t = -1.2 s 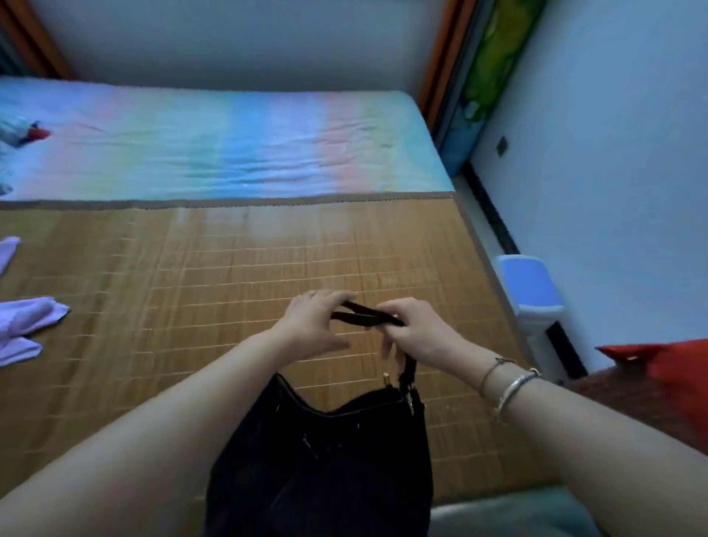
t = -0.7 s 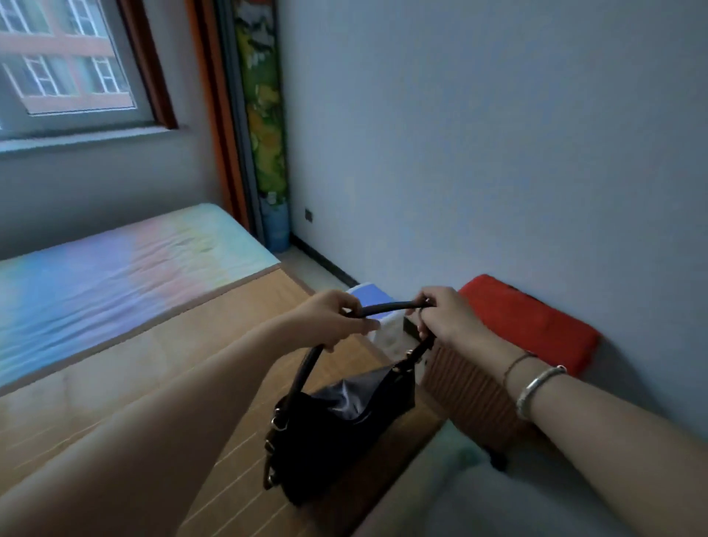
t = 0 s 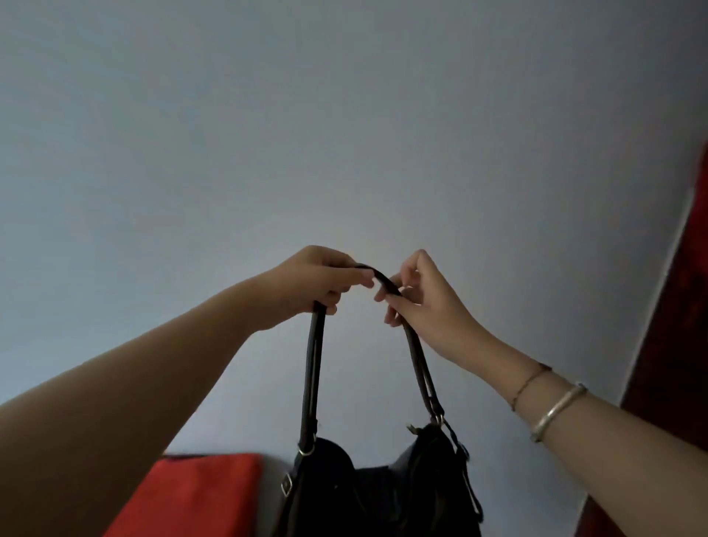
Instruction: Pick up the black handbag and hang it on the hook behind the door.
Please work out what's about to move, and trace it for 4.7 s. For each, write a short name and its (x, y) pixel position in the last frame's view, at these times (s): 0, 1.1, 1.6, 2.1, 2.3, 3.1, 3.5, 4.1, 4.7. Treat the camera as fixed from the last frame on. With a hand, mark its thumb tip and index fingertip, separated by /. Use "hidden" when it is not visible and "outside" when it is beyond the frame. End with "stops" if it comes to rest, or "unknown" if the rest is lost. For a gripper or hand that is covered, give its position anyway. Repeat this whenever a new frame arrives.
black handbag: (378, 504) outside hidden hidden hidden outside stops
left hand: (372, 274)/(367, 287) outside outside outside outside outside outside outside outside
right hand: (390, 293)/(405, 286) outside unknown

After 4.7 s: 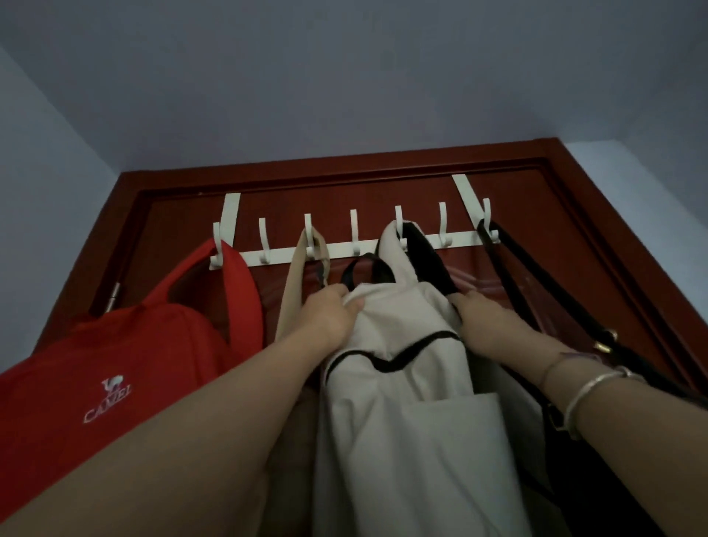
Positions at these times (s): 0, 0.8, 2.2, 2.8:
white backpack with black trim: (415, 421) (456, 354) stops
beige cloth bag: (288, 465) outside (232, 505) (232, 505)
red CAMEL backpack: (111, 410) (111, 410) (49, 508) (119, 466)
left hand: (361, 294)/(352, 308) (259, 429)/(262, 420) (156, 352)/(140, 322) (137, 346)/(157, 319)
right hand: (453, 322)/(448, 306) (310, 333)/(314, 325) (193, 335)/(214, 315) (239, 359)/(232, 350)

